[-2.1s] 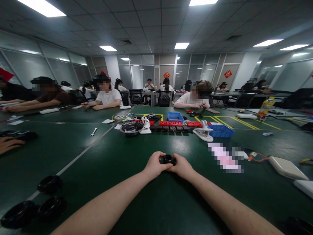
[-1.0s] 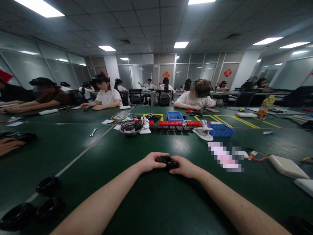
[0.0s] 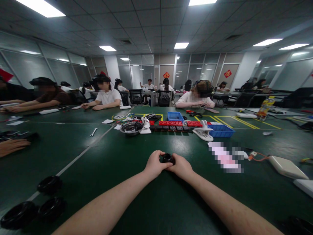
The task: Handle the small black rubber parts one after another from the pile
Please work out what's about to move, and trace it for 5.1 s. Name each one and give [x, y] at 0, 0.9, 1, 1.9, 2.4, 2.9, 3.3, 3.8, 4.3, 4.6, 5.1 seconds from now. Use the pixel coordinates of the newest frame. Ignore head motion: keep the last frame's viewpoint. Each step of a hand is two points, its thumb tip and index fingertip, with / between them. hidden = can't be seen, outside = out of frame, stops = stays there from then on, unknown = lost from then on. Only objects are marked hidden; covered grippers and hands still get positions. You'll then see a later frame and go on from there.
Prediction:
black rubber ring housing: [167, 159] [169, 165] [169, 165] [166, 158] [167, 160] [167, 163] [167, 163] [168, 159] [168, 163] stops
small black rubber ring insert: [167, 157] [170, 163] [170, 163] [166, 155] [167, 157] [168, 160] [168, 161] [168, 157] [169, 161] stops
left hand: [170, 164]/[165, 156] [169, 172]/[174, 157] [170, 172]/[174, 158] [170, 163]/[165, 154] [167, 162]/[168, 152] [168, 170]/[171, 157] [168, 170]/[170, 158] [170, 164]/[165, 157] [169, 169]/[168, 159] [169, 174]/[171, 157] [169, 170]/[171, 158]
right hand: [167, 167]/[171, 162] [173, 177]/[168, 166] [173, 176]/[169, 167] [167, 163]/[171, 161] [169, 170]/[168, 159] [171, 173]/[169, 167] [171, 173]/[168, 166] [166, 166]/[172, 162] [169, 174]/[167, 160] [172, 176]/[166, 165] [172, 174]/[169, 166]

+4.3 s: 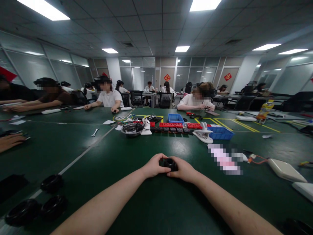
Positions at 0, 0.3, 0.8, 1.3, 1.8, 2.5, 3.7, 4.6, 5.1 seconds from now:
left hand: [170, 170]/[168, 160] [169, 175]/[171, 158] [169, 171]/[171, 159] [171, 169]/[170, 159] [171, 163]/[166, 157] [169, 169]/[171, 157] [170, 163]/[164, 157] [168, 169]/[172, 157] [170, 171]/[172, 160]
right hand: [169, 175]/[167, 161] [172, 176]/[167, 166] [172, 175]/[169, 167] [171, 174]/[172, 166] [167, 167]/[170, 159] [172, 173]/[168, 165] [167, 163]/[171, 161] [172, 173]/[168, 166] [172, 175]/[169, 168]

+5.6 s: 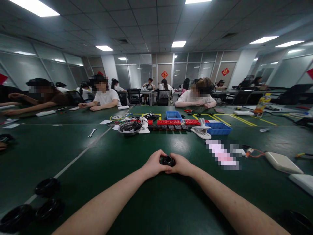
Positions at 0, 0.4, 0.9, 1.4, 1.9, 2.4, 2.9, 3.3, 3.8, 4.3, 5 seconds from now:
black rubber ring housing: [167, 161] [164, 158] [163, 160] [162, 160] [160, 157] [160, 157] [160, 157] [160, 157] [161, 157] [144, 149] [90, 170]
small black rubber ring insert: [167, 159] [164, 155] [165, 156] [168, 153] [176, 151] [173, 157] stops
left hand: [172, 170]/[166, 159] [170, 162]/[163, 154] [166, 169]/[164, 149] [168, 167]/[165, 159] [164, 163]/[162, 153] [165, 164]/[161, 148] [167, 165]/[162, 149] [165, 163]/[163, 152] [166, 163]/[161, 157] [148, 155]/[143, 149] [89, 179]/[91, 168]
right hand: [167, 173]/[170, 163] [164, 163]/[169, 162] [168, 159]/[170, 154] [166, 158]/[167, 151] [174, 154]/[176, 146] [178, 149]/[181, 144] [179, 151]/[180, 148] [179, 148]/[179, 147] [178, 149]/[179, 147] [178, 153]/[180, 149] [178, 152]/[179, 149]

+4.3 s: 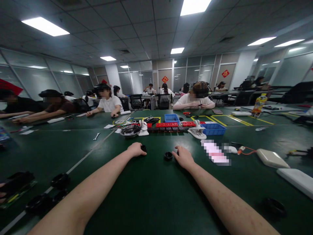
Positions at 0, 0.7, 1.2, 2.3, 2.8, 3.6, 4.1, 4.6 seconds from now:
black rubber ring housing: [143, 149] [96, 167] [84, 179] [77, 181] stops
small black rubber ring insert: [168, 156] [168, 156] [168, 156] [168, 156] [166, 155] [169, 156] [120, 154] [75, 160]
left hand: [146, 154]/[142, 149] [94, 174]/[96, 166] [79, 188]/[85, 177] [172, 162]/[167, 147] [170, 159]/[169, 151] [170, 162]/[167, 155] [121, 159]/[119, 155] [80, 164]/[83, 153]

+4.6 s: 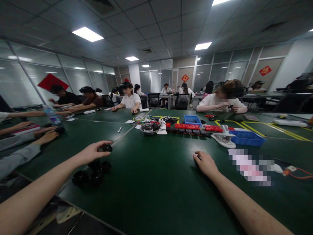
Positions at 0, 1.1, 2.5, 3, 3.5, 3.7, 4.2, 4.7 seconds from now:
small black rubber ring insert: [106, 148] [106, 161] stops
black rubber ring assembly: outside outside outside [297, 221] [192, 163] [182, 162] [183, 158] [182, 156]
left hand: [110, 152]/[111, 143] [105, 168]/[110, 160] [173, 223]/[173, 192] [177, 228]/[173, 193] [174, 224]/[172, 195] [170, 194]/[170, 179] [180, 165]/[180, 148] [181, 163]/[182, 155]

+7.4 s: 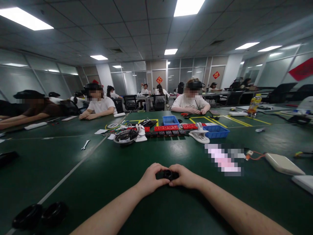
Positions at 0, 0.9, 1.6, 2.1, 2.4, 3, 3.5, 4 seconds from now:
right hand: [171, 186]/[169, 178] [168, 185]/[172, 177] [169, 185]/[166, 175] [169, 185]/[168, 177] [170, 184]/[167, 177] [169, 185]/[169, 178] [164, 178]/[171, 174] [168, 184]/[166, 177]

